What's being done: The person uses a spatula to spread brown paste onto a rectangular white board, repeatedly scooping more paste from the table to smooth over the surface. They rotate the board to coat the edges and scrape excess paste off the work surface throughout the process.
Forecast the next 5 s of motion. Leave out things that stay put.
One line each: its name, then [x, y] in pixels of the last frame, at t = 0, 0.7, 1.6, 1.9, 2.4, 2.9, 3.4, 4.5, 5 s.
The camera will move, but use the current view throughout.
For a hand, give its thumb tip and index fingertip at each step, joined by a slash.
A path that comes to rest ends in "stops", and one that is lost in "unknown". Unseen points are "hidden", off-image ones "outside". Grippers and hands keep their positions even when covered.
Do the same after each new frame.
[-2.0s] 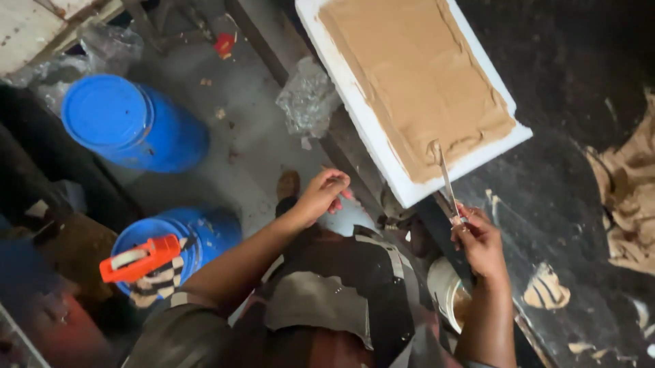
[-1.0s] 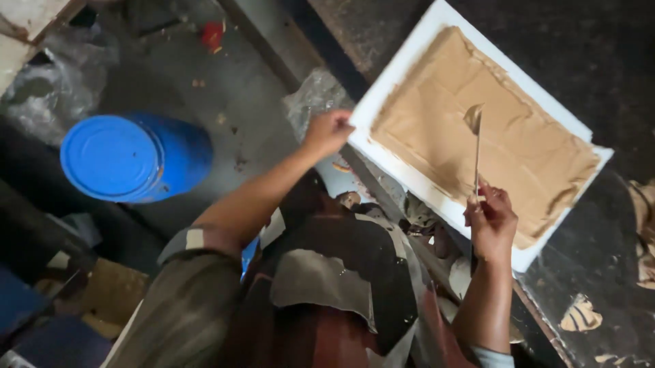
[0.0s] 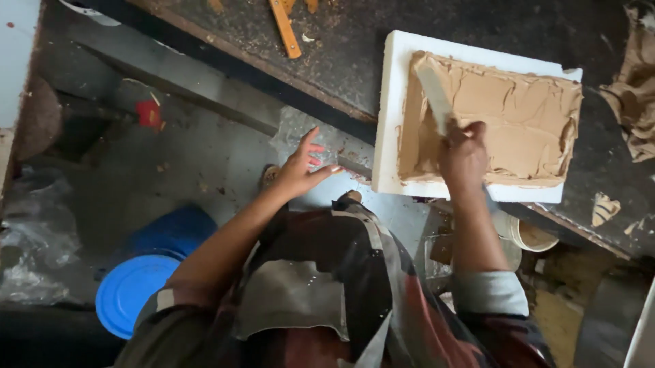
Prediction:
white foam board with brown paste-coated slab: [481, 120] [481, 120] [481, 120] [481, 120] [455, 113] [484, 124] stops
metal spatula with black handle: [450, 128] [496, 49] [503, 83] [500, 94] [524, 139] [590, 271] [622, 267] [583, 256] [575, 255]
left hand: [334, 172]/[313, 128] [307, 171]/[282, 136] [304, 167]/[283, 136] [307, 167]/[290, 138] [361, 185]/[362, 173] [350, 147]/[337, 138] [550, 226]/[579, 218] [553, 224]/[577, 208] [561, 220]/[580, 198]
right hand: [447, 137]/[452, 119] [471, 75]/[472, 60] [469, 102]/[464, 91] [471, 110]/[466, 103] [525, 155]/[530, 145] [596, 262]/[593, 258] [623, 265]/[633, 259] [581, 259]/[586, 253] [579, 256]/[572, 249]

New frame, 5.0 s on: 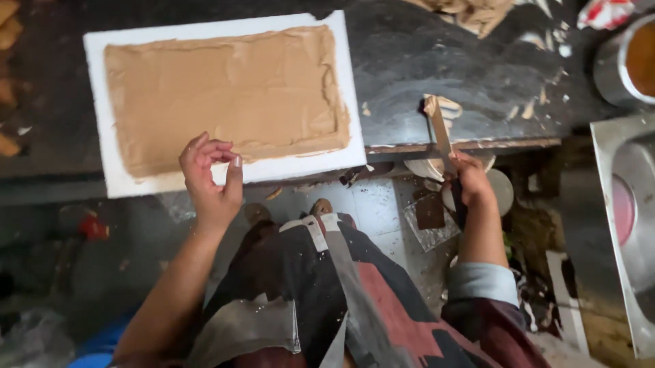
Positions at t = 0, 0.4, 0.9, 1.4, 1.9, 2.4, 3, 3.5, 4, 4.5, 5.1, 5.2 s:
white foam board with brown paste-coated slab: [225, 100] [225, 100] [225, 100] [225, 100] [225, 100] [225, 100] [225, 100] [225, 100] [226, 90] [259, 105] stops
metal spatula with black handle: [448, 158] [320, 159] [142, 166] [84, 116] [80, 93] [75, 8] [87, 54] [66, 102] [38, 122] [46, 113] [149, 127] [181, 122]
left hand: [235, 161]/[202, 135] [100, 174]/[46, 158] outside outside outside outside outside [68, 195]/[72, 181] [133, 184]/[143, 186] [115, 204]/[137, 197] [133, 272]/[154, 256] [137, 276]/[157, 260]
right hand: [449, 158]/[444, 154] [320, 166]/[317, 162] [146, 177]/[137, 160] [74, 134]/[88, 131] [79, 125]/[91, 120] [76, 43]/[90, 41] [79, 77]/[87, 75] [70, 137]/[62, 115] [30, 144]/[41, 141] [51, 158]/[58, 150] [161, 168]/[164, 164] [191, 165]/[194, 161]

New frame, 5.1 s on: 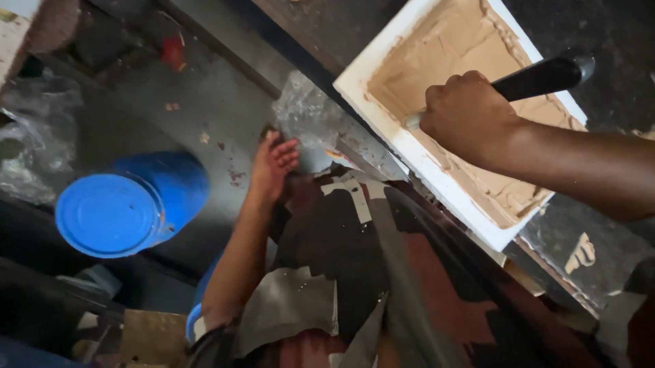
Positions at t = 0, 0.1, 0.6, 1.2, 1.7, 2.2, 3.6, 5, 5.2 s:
white foam board with brown paste-coated slab: [466, 107] [466, 107] [466, 107] [466, 107] [466, 107] [466, 107] [483, 115] [506, 120] [488, 157]
metal spatula with black handle: [491, 92] [515, 111] [578, 174] [547, 117] [580, 149] [580, 199] [598, 252] [599, 227] [616, 205]
left hand: [268, 137]/[279, 134] [270, 144]/[280, 139] [298, 143]/[306, 137] [316, 209]/[322, 202] [386, 194]/[388, 183] [424, 204]/[417, 191] [375, 155]/[370, 109] [416, 218]/[388, 193] [373, 235]/[348, 193]
right hand: [458, 126]/[454, 120] [479, 144]/[476, 138] [539, 199]/[529, 193] [507, 141]/[500, 138] [544, 186]/[541, 178] [581, 217]/[579, 213] [594, 269]/[604, 250] [588, 231]/[598, 219] [605, 212]/[623, 192]

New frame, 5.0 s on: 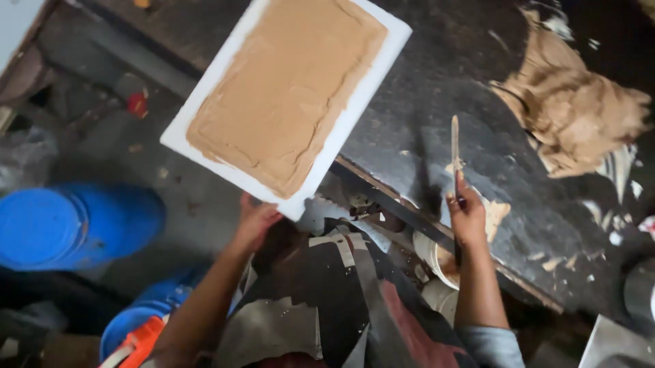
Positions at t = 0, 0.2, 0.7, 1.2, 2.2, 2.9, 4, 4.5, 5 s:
white foam board with brown paste-coated slab: [290, 87] [262, 114] [286, 64] [215, 66] [215, 66] [215, 66] [215, 66] [307, 41] [235, 53]
metal spatula with black handle: [456, 189] [448, 159] [348, 65] [195, 38] [194, 50] [204, 30] outside outside outside
left hand: [273, 205]/[251, 187] [216, 220]/[196, 185] [192, 102]/[179, 75] [181, 184]/[178, 176] [175, 190]/[175, 182] [186, 184]/[188, 173] [213, 168]/[221, 158] [251, 111]/[237, 103] [250, 134]/[241, 122]
right hand: [448, 195]/[455, 182] [440, 167]/[450, 145] [363, 101]/[351, 71] [190, 65]/[196, 64] [197, 79]/[201, 81] [210, 69]/[210, 69] outside [452, 20]/[453, 14] [401, 16]/outside

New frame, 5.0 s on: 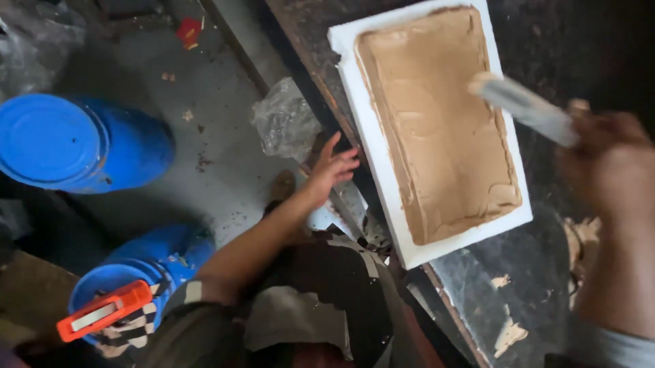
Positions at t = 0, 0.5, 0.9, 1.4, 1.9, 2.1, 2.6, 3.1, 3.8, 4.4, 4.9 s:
metal spatula with black handle: [563, 125] [460, 38] [462, 51] [482, 126] [464, 102] [477, 144] [477, 176] [490, 216] [482, 188] [463, 102] [436, 30]
left hand: [349, 161]/[336, 136] [289, 165]/[284, 150] [292, 162]/[288, 147] [291, 161]/[290, 145] [286, 161]/[285, 143] [284, 161]/[284, 141] [290, 159]/[291, 138] [290, 158]/[293, 138] [288, 162]/[290, 142] [269, 161]/[271, 143] [262, 146]/[266, 132]
right hand: [568, 154]/[577, 138] [437, 47]/[440, 46] [446, 62]/[442, 60] [450, 142]/[438, 138] [432, 133]/[433, 129] [440, 161]/[438, 160] [445, 192]/[443, 188] [456, 225]/[451, 214] [447, 201]/[445, 195] [420, 118]/[417, 114] [419, 37]/[418, 36]

